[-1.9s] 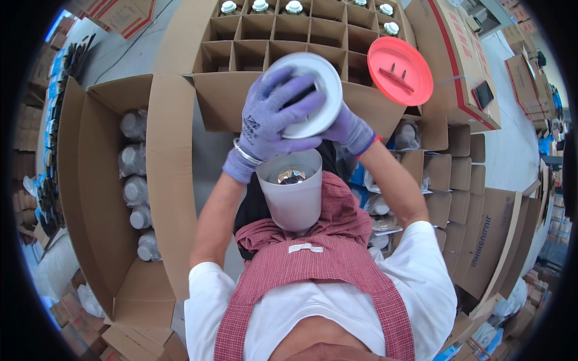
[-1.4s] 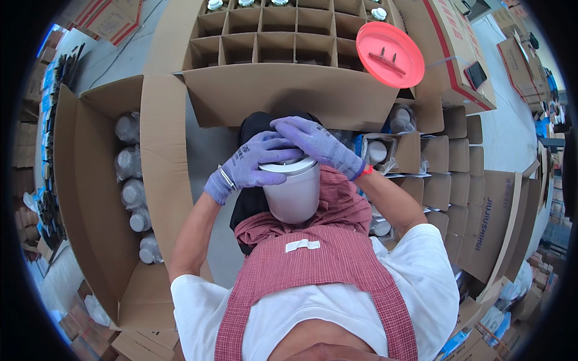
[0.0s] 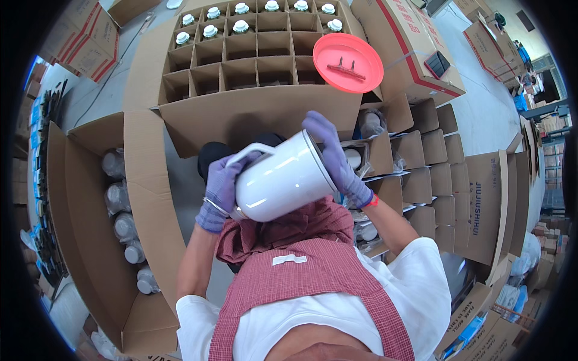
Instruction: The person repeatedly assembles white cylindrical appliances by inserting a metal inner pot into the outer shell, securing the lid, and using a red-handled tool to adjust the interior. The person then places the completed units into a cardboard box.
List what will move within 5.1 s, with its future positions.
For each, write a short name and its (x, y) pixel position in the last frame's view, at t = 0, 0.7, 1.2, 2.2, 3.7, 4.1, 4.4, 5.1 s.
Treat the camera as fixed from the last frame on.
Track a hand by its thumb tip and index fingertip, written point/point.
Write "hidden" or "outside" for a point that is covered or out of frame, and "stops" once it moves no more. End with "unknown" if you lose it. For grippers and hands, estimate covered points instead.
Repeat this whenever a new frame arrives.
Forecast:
white thermos jug with handle: (282, 179) (273, 168) (256, 137) (279, 237) (188, 99) (205, 94) (205, 96) (259, 191)
round white thermos base: (320, 161) (309, 148) (265, 106) (302, 223) (159, 88) (164, 80) (169, 72) (240, 161)
red two-pronged tool: (346, 70) (346, 70) (344, 72) (325, 234) (340, 70) stops
white cup lid: hidden hidden hidden hidden (271, 77) (251, 105) (260, 135) (266, 236)
long open cardboard box: (117, 230) (117, 230) (117, 230) (117, 230) (117, 230) (117, 230) (117, 230) (114, 247)
left hand: (248, 171)/(257, 158) (235, 161)/(243, 152) (210, 136)/(227, 132) (300, 216)/(305, 217) (183, 126)/(192, 113) (207, 125)/(227, 107) (203, 135)/(207, 117) (156, 228)/(133, 220)
right hand: (327, 134)/(307, 123) (293, 135)/(285, 113) (344, 74)/(347, 67) (327, 231)/(314, 218) (270, 81)/(275, 70) (266, 123)/(263, 87) (272, 124)/(261, 120) (255, 127)/(245, 129)

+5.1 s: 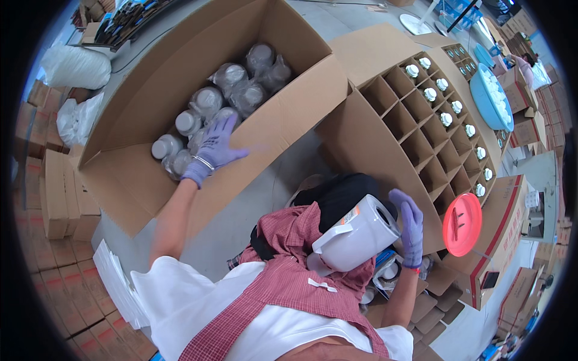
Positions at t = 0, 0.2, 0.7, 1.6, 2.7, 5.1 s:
white thermos jug with handle: (356, 237) (358, 239) (358, 239) (358, 239) (358, 239) outside
long open cardboard box: (206, 113) (210, 113) (238, 137) (229, 130) (224, 144) (224, 144)
clear plastic bag: (207, 102) (207, 102) (207, 102) (214, 109) (412, 166) outside
left hand: (247, 147)/(239, 116) (245, 161)/(241, 136) (273, 177)/(273, 159) (226, 122)/(207, 107) (385, 140)/(395, 137) (390, 235)/(395, 231)
right hand: (401, 203)/(392, 193) (382, 164)/(383, 148) (315, 137)/(306, 119) (314, 150)/(307, 129) (432, 171)/(444, 169) outside

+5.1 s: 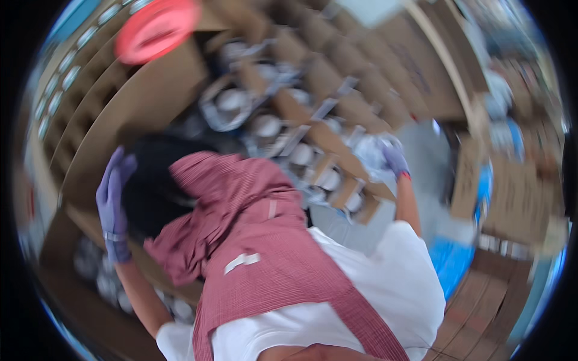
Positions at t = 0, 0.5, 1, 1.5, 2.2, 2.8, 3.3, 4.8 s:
white cup lid: hidden (146, 317) (148, 317) (84, 212) (130, 297) (147, 278) (148, 293) (108, 78)
white cup lid: (179, 336) (179, 336) (179, 336) (179, 336) (185, 323) (173, 329) (165, 318) hidden
white cup lid: (120, 307) (120, 307) (120, 307) (120, 307) (120, 307) (120, 307) (120, 307) (84, 94)
left hand: (123, 174)/(131, 155) (136, 309)/(138, 315) (147, 316)/(165, 322) (119, 282)/(115, 278) (188, 326)/(202, 332) (185, 320)/(174, 333) (177, 327)/(173, 317) (92, 97)/(75, 108)
right hand: (382, 145)/(385, 149) (299, 69)/(301, 56) (208, 93)/(195, 77) (109, 206)/(96, 197) (136, 295)/(123, 283) (149, 280)/(142, 272) (151, 299)/(138, 289) (116, 84)/(119, 76)

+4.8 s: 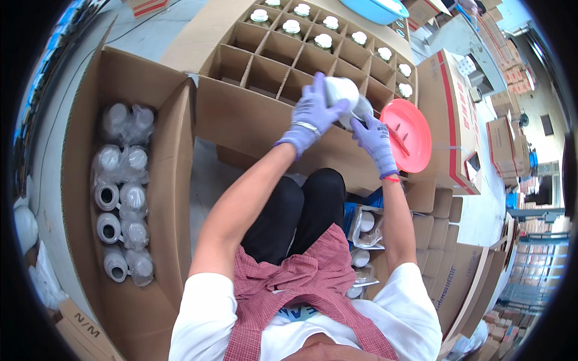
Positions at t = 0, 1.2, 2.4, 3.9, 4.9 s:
white thermos jug with handle: (107, 196) (136, 169) (311, 256) (303, 228) (306, 251)
silver glass thermos liner: (404, 92) (404, 92) (404, 92) (404, 94) (324, 174)
white cup lid: (341, 92) (337, 116) stops
left hand: (343, 107)/(316, 78) (169, 206)/(126, 190) (243, 219)/(262, 206) (319, 188)/(323, 166) (277, 152)/(267, 112)
right hand: (351, 120)/(354, 115) (277, 138)/(275, 114) (351, 223)/(353, 210) (394, 94)/(400, 87) (339, 202)/(345, 181)

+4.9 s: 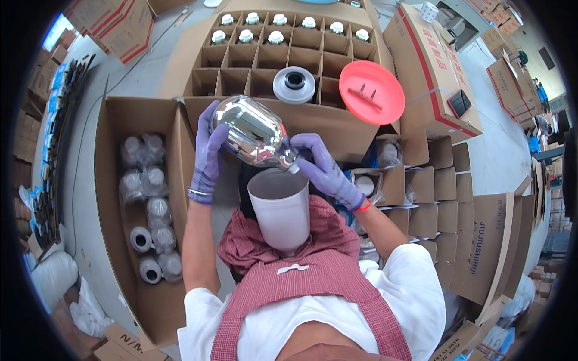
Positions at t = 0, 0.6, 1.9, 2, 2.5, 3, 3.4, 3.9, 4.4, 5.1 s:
white thermos jug with handle: (281, 209) (243, 209) (273, 197) (277, 210) (271, 209) (276, 212) (276, 212) (276, 212) (281, 221) (312, 238)
round white thermos base: (294, 85) (294, 85) (294, 85) (294, 85) (284, 86) (259, 119) (260, 125) (264, 180) (282, 196) (342, 221)
silver glass thermos liner: (253, 133) (278, 214) hidden hidden (266, 195) (272, 194) (272, 194) hidden hidden hidden
left hand: (226, 130)/(221, 107) (203, 205)/(221, 195) (265, 184)/(269, 172) (284, 197)/(287, 183) (276, 172)/(275, 164) (248, 128)/(255, 107) (236, 123)/(259, 108) (258, 202)/(270, 173) (270, 200)/(278, 178) (289, 224)/(298, 218)
right hand: (301, 161)/(300, 141) (277, 242)/(269, 189) (319, 185)/(318, 172) (315, 139)/(315, 126) (295, 98)/(281, 82) (278, 127)/(275, 111) (266, 136)/(269, 111) (297, 136)/(293, 142) (278, 187)/(266, 173) (335, 234)/(318, 210)

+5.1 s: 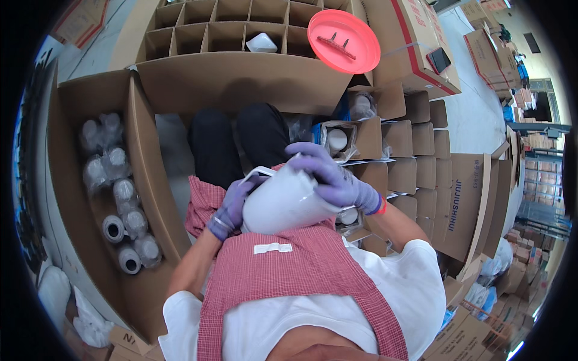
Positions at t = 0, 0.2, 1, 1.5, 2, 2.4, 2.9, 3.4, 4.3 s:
white thermos jug with handle: (287, 200) (285, 177) (273, 150) (275, 135) (279, 132) (277, 122) (263, 129) (267, 168) (265, 143)
round white thermos base: (318, 179) (324, 162) (319, 137) (328, 132) (327, 126) (330, 116) (322, 131) (295, 141) (315, 121)
left hand: (260, 186)/(268, 178) (247, 171)/(259, 160) (237, 130)/(249, 123) (240, 133)/(257, 115) (237, 125)/(256, 111) (244, 113)/(254, 104) (243, 119)/(253, 103) (241, 129)/(254, 136) (228, 118)/(240, 111)
right hand: (313, 194)/(290, 167) (309, 150)/(297, 135) (313, 121)/(296, 102) (308, 109)/(300, 95) (314, 111)/(310, 91) (305, 104)/(309, 78) (316, 86)/(289, 90) (287, 136)/(267, 128) (312, 118)/(301, 82)

